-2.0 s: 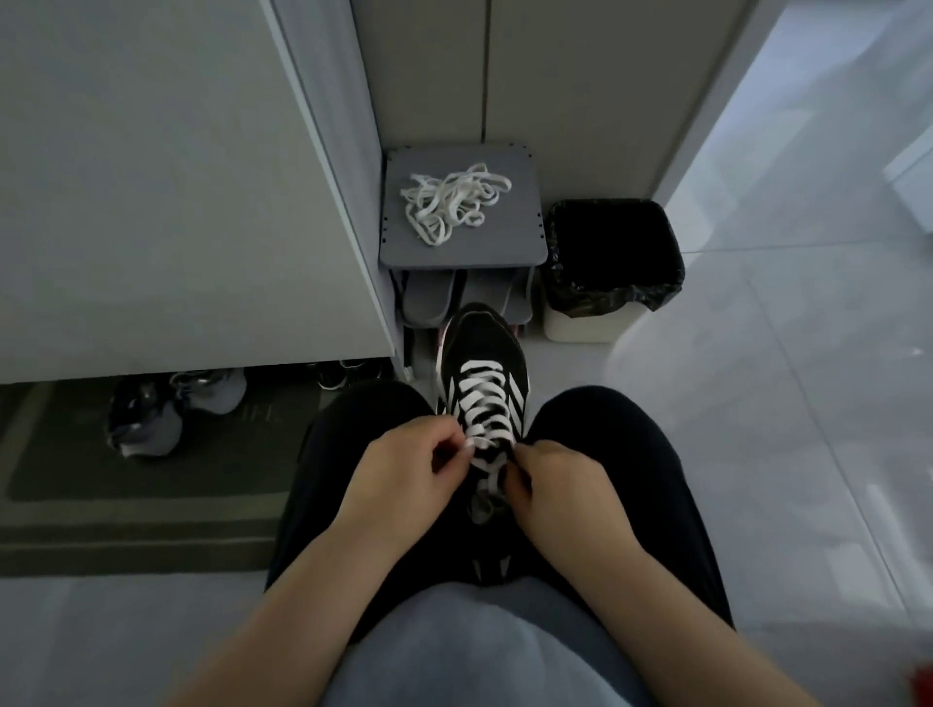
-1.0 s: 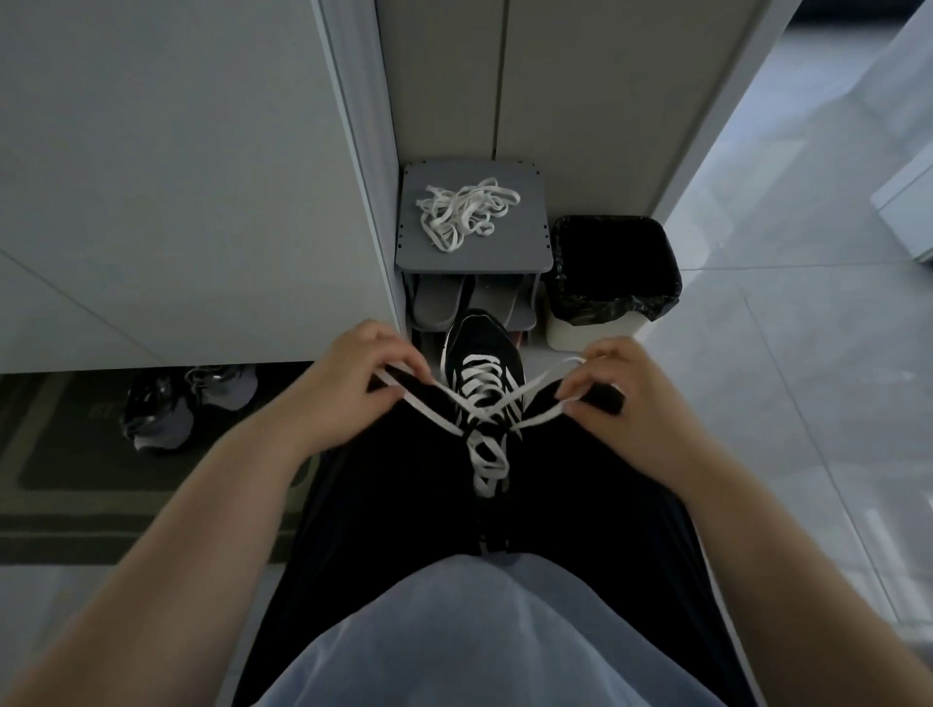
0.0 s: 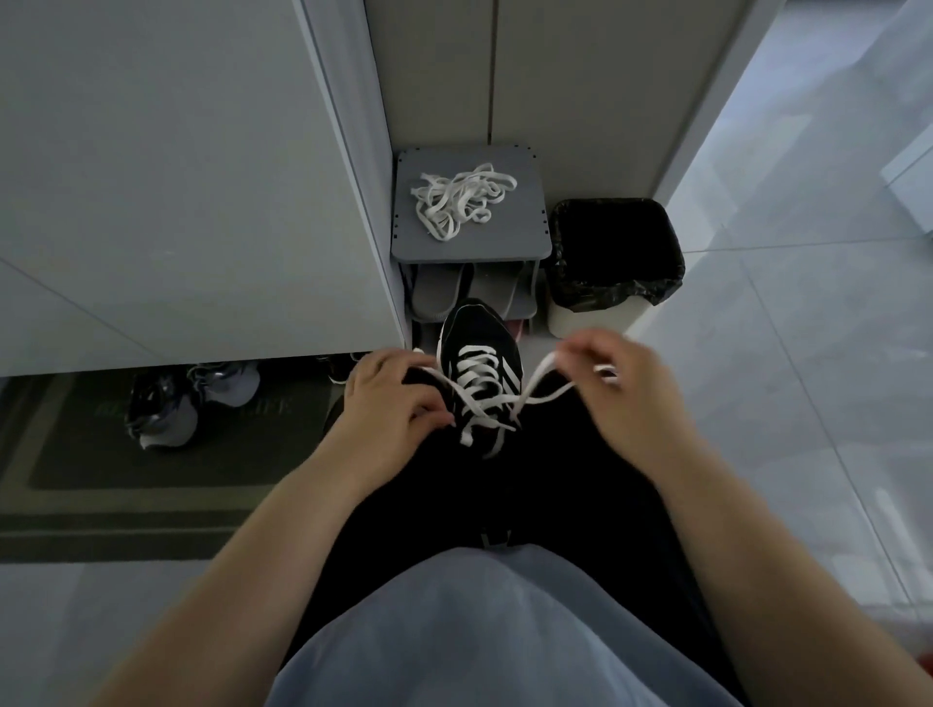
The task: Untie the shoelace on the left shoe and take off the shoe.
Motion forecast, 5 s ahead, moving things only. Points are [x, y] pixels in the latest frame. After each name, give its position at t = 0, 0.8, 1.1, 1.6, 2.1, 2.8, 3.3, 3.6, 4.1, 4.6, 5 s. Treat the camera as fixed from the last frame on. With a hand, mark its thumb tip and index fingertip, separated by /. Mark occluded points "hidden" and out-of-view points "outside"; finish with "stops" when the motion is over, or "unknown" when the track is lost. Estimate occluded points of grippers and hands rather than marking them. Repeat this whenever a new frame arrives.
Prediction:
white shoelace: [485, 396] [481, 397] [483, 394] [482, 383] [480, 403] [488, 407] [489, 399] [488, 399] [493, 398] [457, 390] [481, 394]
left hand: [450, 405]/[448, 409] [463, 388]/[464, 379] [476, 392]/[471, 393] [478, 396]/[468, 397] [479, 396]/[481, 389] [366, 356]/[403, 367] [434, 389]/[430, 397] [397, 355]/[400, 356] [456, 400]/[451, 402] [235, 237]/[256, 240] [462, 419]/[452, 404]
right hand: [558, 351]/[543, 360] [513, 380]/[530, 411] [495, 380]/[497, 386] [495, 392]/[495, 400] [501, 394]/[492, 397] [562, 346]/[569, 351] [663, 289]/[660, 299] [549, 398]/[552, 399] [580, 304]/[563, 318] [530, 393]/[505, 382] [512, 424]/[513, 400]

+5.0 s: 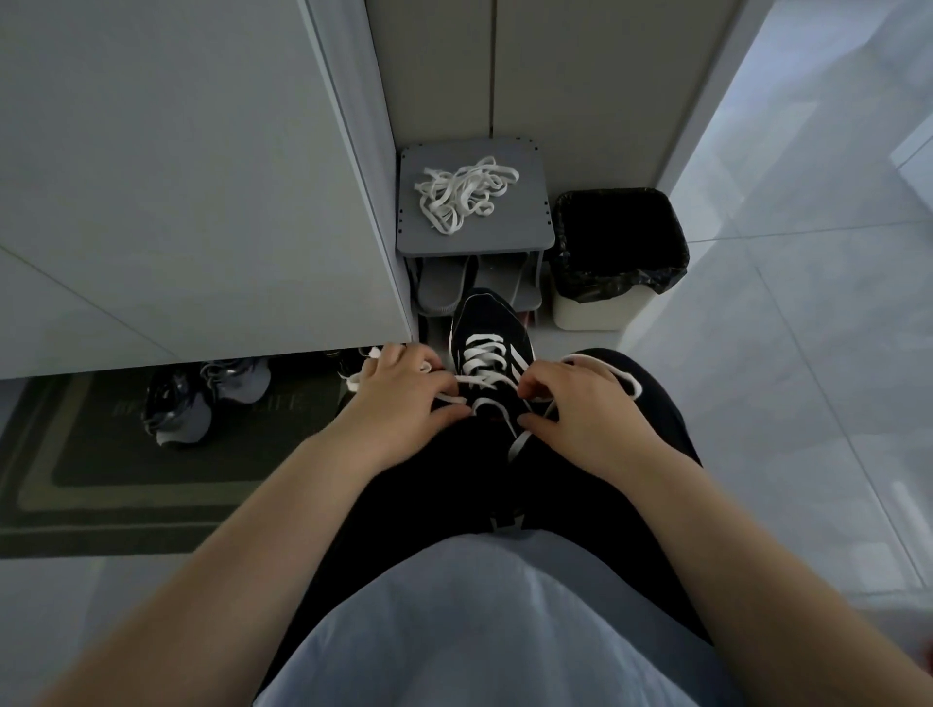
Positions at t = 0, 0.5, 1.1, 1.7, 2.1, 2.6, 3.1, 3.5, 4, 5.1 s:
white shoelace: [487, 379] [486, 375] [485, 370] [476, 391] [472, 391] [480, 384] [481, 380] [487, 381] [483, 372] [449, 370]
left hand: [469, 404]/[458, 391] [451, 371]/[462, 352] [486, 376]/[475, 379] [476, 363]/[468, 371] [460, 397]/[451, 396] [428, 376]/[430, 365] [407, 329]/[404, 337] [468, 377]/[469, 382] [294, 251]/[307, 259] [284, 208]/[305, 216]
right hand: [518, 407]/[518, 384] [513, 355]/[516, 346] [482, 367]/[519, 376] [479, 379]/[500, 372] [490, 375]/[490, 393] [525, 365]/[523, 362] [573, 345]/[594, 346] [507, 361]/[504, 363] [649, 299]/[647, 315] [518, 372]/[523, 380]

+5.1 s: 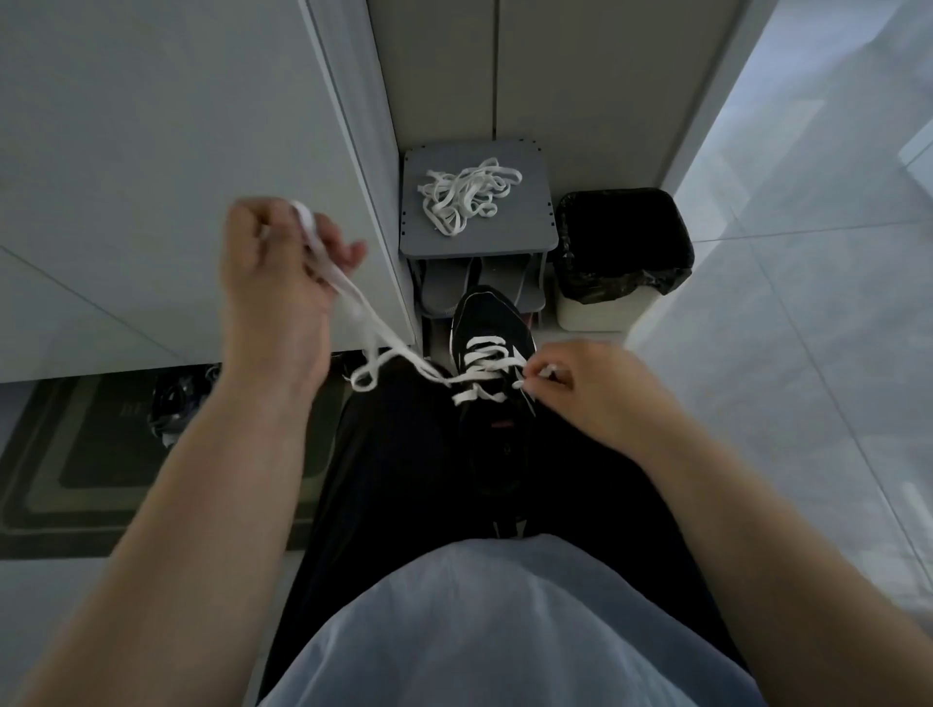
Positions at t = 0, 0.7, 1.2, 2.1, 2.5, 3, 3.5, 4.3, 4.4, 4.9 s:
white shoelace: [452, 373] [496, 372] [485, 376] [485, 395] [491, 388] [499, 381] [488, 376] [495, 379] [497, 377] [486, 365]
left hand: [287, 212]/[307, 220] [473, 357]/[498, 362] [478, 366]/[468, 365] [489, 361]/[482, 352] [393, 356]/[421, 347] [402, 352]/[420, 366] [416, 325]/[416, 331] [468, 371]/[453, 374] [448, 356]/[441, 358] [381, 242]/[387, 247]
right hand: [521, 375]/[526, 382] [558, 384]/[572, 388] [504, 365]/[526, 392] [492, 351]/[490, 355] [509, 351]/[507, 349] [587, 332]/[588, 329] [519, 349]/[519, 350] [527, 349]/[523, 360] [548, 323]/[542, 331] [529, 321]/[525, 328]

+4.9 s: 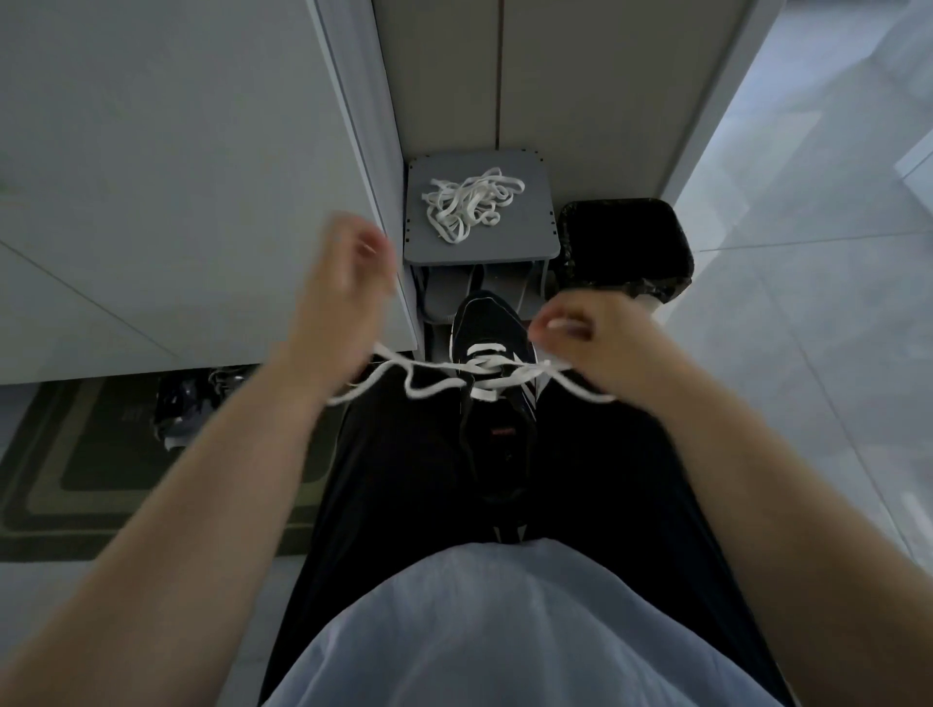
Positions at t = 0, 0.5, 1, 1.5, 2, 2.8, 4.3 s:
left hand: [390, 249]/[397, 254] [379, 283]/[393, 313] [493, 409]/[474, 422] [487, 359]/[474, 358] [484, 356]/[478, 354] [447, 340]/[468, 339] [436, 306]/[436, 312]
right hand: [534, 328]/[529, 334] [639, 246]/[633, 255] [534, 364]/[520, 345] [509, 352]/[520, 362] [507, 351]/[499, 362] [522, 357]/[513, 350] [553, 313]/[547, 316]

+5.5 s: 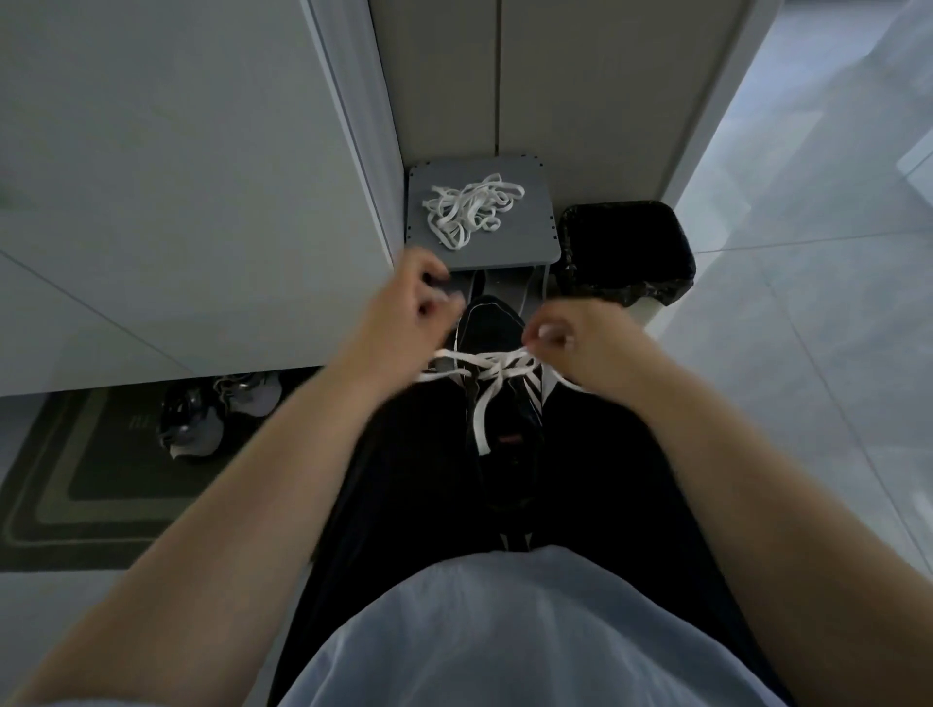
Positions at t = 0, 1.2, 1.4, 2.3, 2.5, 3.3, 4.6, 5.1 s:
white shoelace: [497, 366] [574, 345] [565, 377] [538, 389] [512, 387] [517, 381] [571, 239] [578, 213]
left hand: [457, 291]/[449, 280] [515, 389]/[510, 391] [537, 367]/[542, 364] [509, 391]/[534, 387] [464, 343]/[487, 342] [490, 343]/[506, 341] [507, 273]/[527, 271] [475, 156]/[497, 191]
right hand: [528, 342]/[525, 342] [740, 158]/[794, 200] [650, 240]/[684, 274] [579, 294]/[585, 319] [496, 332]/[494, 332] [503, 297]/[506, 307] [591, 126]/[562, 158] [575, 117]/[544, 125]

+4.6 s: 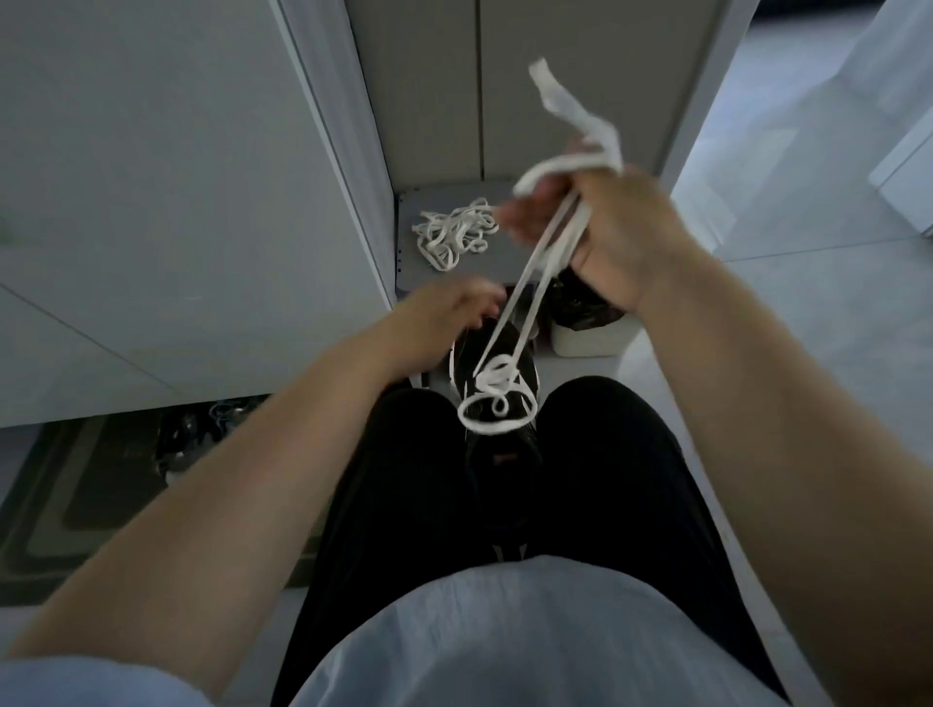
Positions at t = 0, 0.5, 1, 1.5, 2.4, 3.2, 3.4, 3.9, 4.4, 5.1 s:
black sneaker with white stripes: [497, 431] [497, 431] [497, 431] [497, 431] [497, 431] [497, 431] [498, 431] [512, 421] [554, 408] [527, 423]
white shoelace: [545, 262] [550, 238] [497, 277] [520, 212] [548, 333] [684, 186] [618, 286] [548, 375] [581, 377] [569, 328]
left hand: [489, 295]/[509, 292] [453, 188]/[475, 219] [444, 295]/[452, 294] [418, 312]/[423, 327] [544, 316]/[530, 322] [519, 337]/[522, 331] [489, 408]/[461, 371] [468, 389]/[488, 393] [517, 403]/[534, 399] [517, 421]/[511, 403]
right hand: [559, 159]/[532, 189] [542, 153]/[513, 160] [474, 268]/[450, 307] [505, 179]/[474, 203] [539, 297]/[521, 305] [666, 133]/[619, 153] [596, 258]/[558, 275] [527, 401]/[548, 380] [574, 393]/[580, 387] [562, 335]/[558, 342]

